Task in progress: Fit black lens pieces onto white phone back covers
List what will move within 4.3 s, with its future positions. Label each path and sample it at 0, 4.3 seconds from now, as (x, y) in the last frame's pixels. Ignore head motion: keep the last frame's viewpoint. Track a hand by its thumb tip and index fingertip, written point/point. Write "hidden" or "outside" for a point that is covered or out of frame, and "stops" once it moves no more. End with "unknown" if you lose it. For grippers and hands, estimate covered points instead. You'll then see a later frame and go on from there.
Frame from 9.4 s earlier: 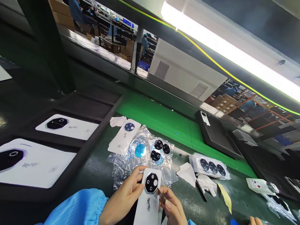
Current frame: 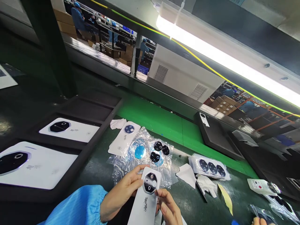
white phone back cover: (145, 201) (145, 209)
left hand: (151, 177)/(149, 166) (150, 185)/(154, 177)
right hand: (163, 204)/(155, 194) (153, 200)/(156, 182)

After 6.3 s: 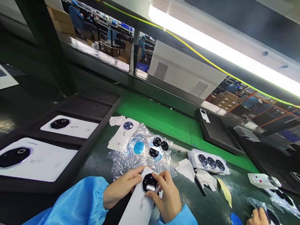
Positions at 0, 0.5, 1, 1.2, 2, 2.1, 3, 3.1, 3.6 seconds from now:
white phone back cover: (140, 202) (141, 199) (139, 197) (139, 197) (142, 194) stops
round black lens piece: (150, 183) (149, 180) (149, 179) (149, 179) (184, 173) stops
left hand: (148, 178)/(152, 169) (148, 176)/(152, 167) (148, 172)/(150, 163) (147, 173)/(151, 165) (147, 172)/(150, 162) (147, 172)/(149, 161) (149, 171)/(150, 161) stops
right hand: (149, 190)/(149, 174) (148, 186)/(148, 172) (150, 182)/(150, 169) (151, 186)/(149, 171) (183, 178)/(183, 170) (183, 177)/(183, 169) (187, 177)/(184, 171) (187, 177)/(184, 171) (185, 177)/(183, 170)

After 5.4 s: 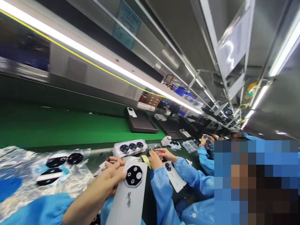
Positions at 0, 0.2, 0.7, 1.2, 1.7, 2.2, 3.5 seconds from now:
white phone back cover: (128, 198) (151, 186) (158, 176) (156, 176) (154, 177) (153, 179) (152, 182)
round black lens piece: hidden (109, 155) (95, 162) (94, 162) (92, 165) (89, 167) hidden
left hand: (131, 169)/(129, 161) (151, 163)/(148, 156) (159, 159)/(155, 154) (158, 161)/(155, 156) (155, 161)/(152, 158) (154, 161)/(152, 157) (156, 164)/(153, 160)
right hand: (160, 145)/(158, 144) (160, 147)/(158, 149) (160, 150)/(158, 150) (164, 152)/(163, 151) unknown

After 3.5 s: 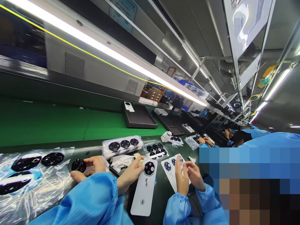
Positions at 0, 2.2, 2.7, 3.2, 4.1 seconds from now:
white phone back cover: (145, 186) (146, 185) (137, 186) (98, 199) outside
round black lens piece: hidden hidden (81, 164) (80, 163) (16, 198)
left hand: (150, 165)/(148, 160) (151, 164)/(149, 161) (139, 158)/(139, 153) unknown

